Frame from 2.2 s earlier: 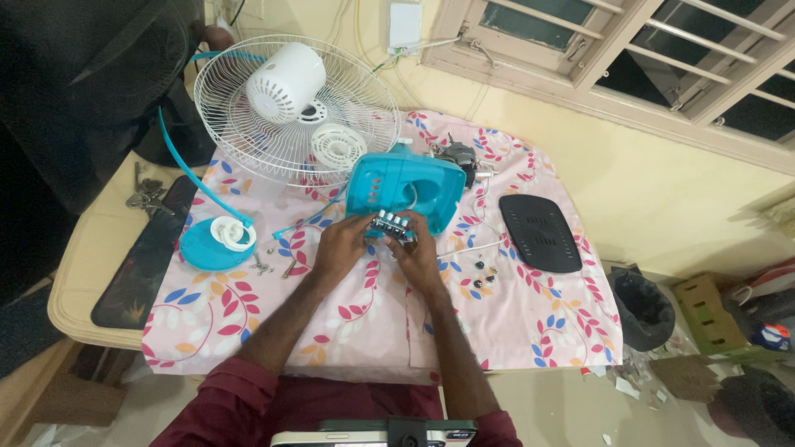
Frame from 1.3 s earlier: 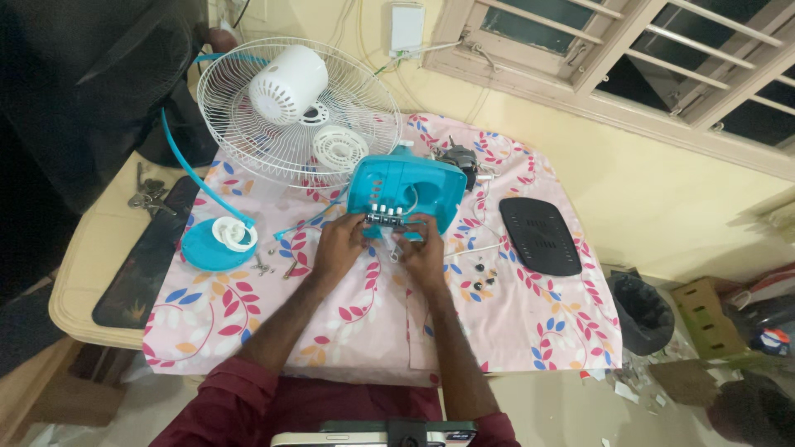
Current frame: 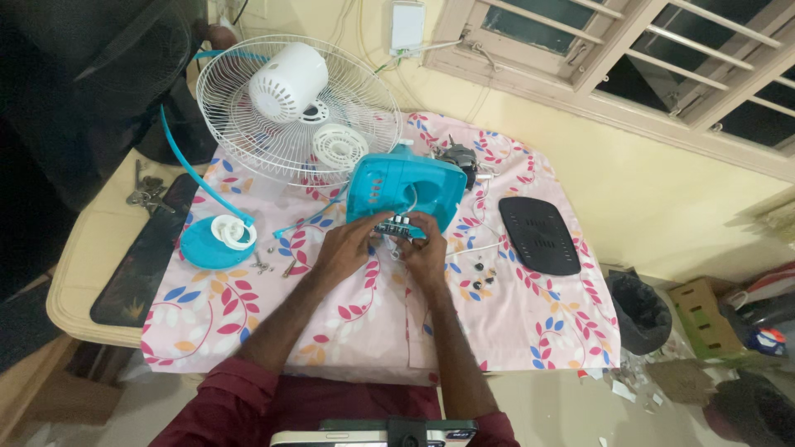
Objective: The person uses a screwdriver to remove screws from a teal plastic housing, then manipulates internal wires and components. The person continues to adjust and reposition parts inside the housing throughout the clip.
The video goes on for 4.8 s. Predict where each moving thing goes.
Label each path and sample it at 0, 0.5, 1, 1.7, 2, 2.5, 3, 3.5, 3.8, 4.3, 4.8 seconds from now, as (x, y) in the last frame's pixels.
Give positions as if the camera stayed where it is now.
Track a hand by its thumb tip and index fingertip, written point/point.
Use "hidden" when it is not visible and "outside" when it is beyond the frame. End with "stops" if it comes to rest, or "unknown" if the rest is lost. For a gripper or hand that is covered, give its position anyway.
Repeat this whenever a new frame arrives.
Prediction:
left hand: (370, 240)/(389, 210) (374, 242)/(383, 214) (368, 243)/(385, 214) (363, 238)/(378, 211) (366, 234)/(379, 209) (364, 236)/(363, 204) (365, 239)/(363, 206) (354, 227)/(362, 215) stops
right hand: (394, 239)/(411, 216) (395, 237)/(407, 230) (398, 237)/(406, 230) (399, 235)/(408, 233) (397, 235)/(412, 221) (390, 238)/(403, 214) (392, 239)/(399, 217) (386, 242)/(393, 214) (386, 242)/(395, 216) (383, 244)/(391, 215) (383, 244)/(384, 215)

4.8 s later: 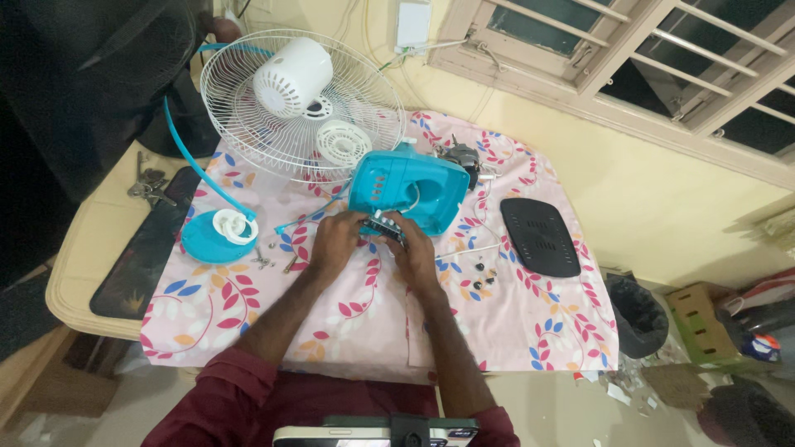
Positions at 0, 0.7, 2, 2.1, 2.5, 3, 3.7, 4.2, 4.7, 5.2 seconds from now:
yellow-green handled screwdriver: hidden hidden (427, 227) (423, 228) (410, 233) (398, 226) stops
left hand: (355, 225)/(366, 215) (361, 219)/(368, 207) (357, 220)/(367, 205) (358, 221)/(365, 207) (356, 222)/(366, 210) (362, 223)/(364, 216) (360, 228)/(367, 212) (365, 235)/(369, 215) (370, 241)/(373, 222) (365, 237)/(362, 213)
right hand: (386, 242)/(388, 213) (385, 235)/(409, 215) (406, 231)/(425, 218) (411, 233)/(420, 216) (396, 228)/(408, 219) (395, 235)/(394, 225) (397, 231)/(409, 225) (401, 231)/(404, 219) (405, 224)/(407, 209) (412, 233)/(411, 225)

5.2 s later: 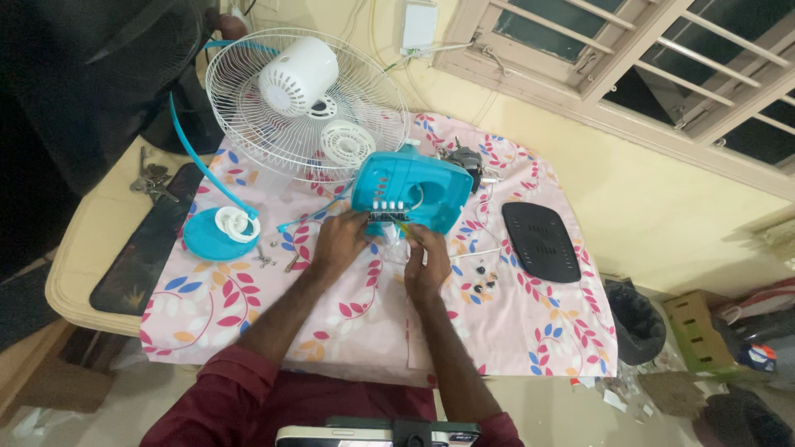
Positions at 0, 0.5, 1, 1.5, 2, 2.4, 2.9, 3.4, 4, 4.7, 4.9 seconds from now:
right hand: (417, 236)/(416, 227) (410, 233)/(412, 215) (423, 238)/(425, 223) (426, 233)/(429, 224) (422, 232)/(424, 216) (421, 229)/(426, 208) (430, 236)/(429, 227) (410, 234)/(419, 224) (406, 230)/(421, 223) (403, 233)/(418, 224) (385, 246)/(401, 238)

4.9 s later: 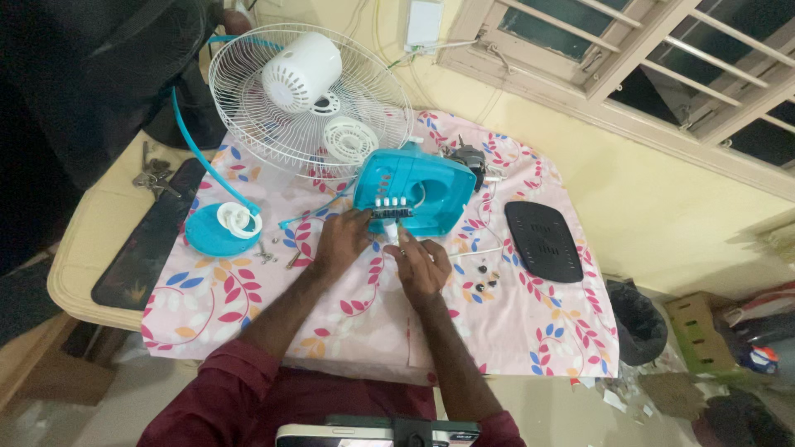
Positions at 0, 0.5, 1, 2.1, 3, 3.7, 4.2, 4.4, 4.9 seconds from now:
left hand: (372, 237)/(370, 216) (364, 221)/(375, 208) (356, 225)/(369, 206) (358, 226)/(371, 209) (358, 227)/(372, 215) (359, 232)/(374, 216) (360, 231)/(373, 217) (360, 230)/(374, 217) (361, 228)/(375, 197)
right hand: (387, 244)/(404, 236) (407, 233)/(427, 212) (406, 227)/(408, 216) (412, 234)/(408, 211) (412, 242)/(405, 211) (409, 241)/(400, 213) (414, 245)/(398, 215) (414, 244)/(397, 213) (417, 232)/(415, 226)

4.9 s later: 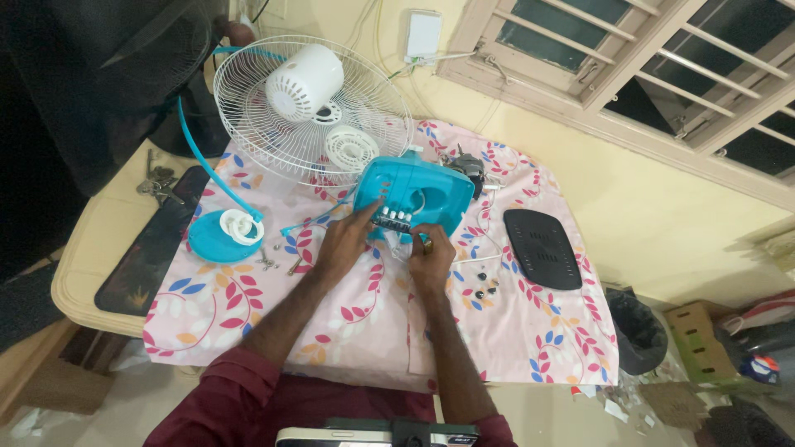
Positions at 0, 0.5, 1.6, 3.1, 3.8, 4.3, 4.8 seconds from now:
left hand: (363, 232)/(376, 202) (364, 230)/(383, 206) (359, 225)/(361, 217) (367, 233)/(376, 201) (373, 241)/(389, 207) (367, 240)/(390, 208) (366, 228)/(378, 204)
right hand: (418, 236)/(417, 230) (418, 234)/(418, 229) (405, 243)/(407, 217) (399, 238)/(407, 211) (403, 237)/(417, 210) (401, 237)/(416, 214) (404, 236)/(413, 231)

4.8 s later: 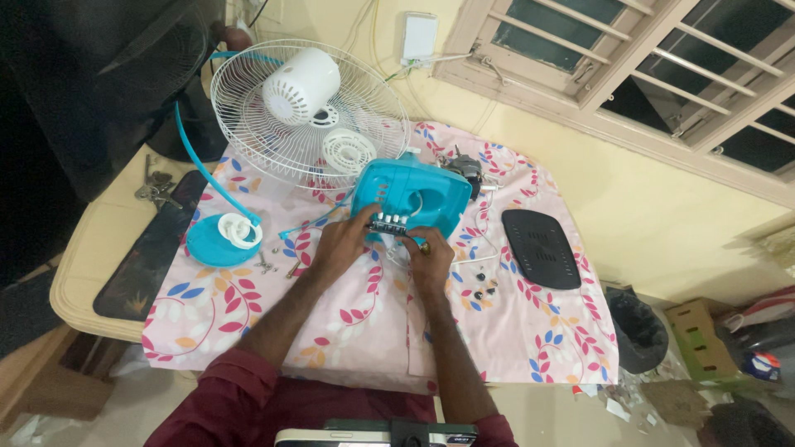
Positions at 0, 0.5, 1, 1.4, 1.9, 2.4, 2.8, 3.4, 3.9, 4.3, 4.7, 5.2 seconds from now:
left hand: (364, 231)/(376, 207) (365, 231)/(377, 206) (362, 230)/(378, 203) (364, 234)/(378, 207) (366, 236)/(378, 209) (368, 239)/(383, 208) (373, 242)/(388, 214) (365, 234)/(379, 206) (361, 228)/(376, 205) (371, 228)/(374, 205) (371, 222)/(369, 219) (361, 209)/(359, 211)
right hand: (402, 238)/(411, 233) (403, 236)/(412, 233) (395, 243)/(407, 219) (396, 239)/(404, 218) (393, 242)/(401, 218) (392, 242)/(402, 212) (391, 241)/(414, 226) (405, 238)/(414, 229) (408, 236)/(414, 219) (411, 233)/(417, 220) (415, 228)/(423, 218) (387, 242)/(409, 223)

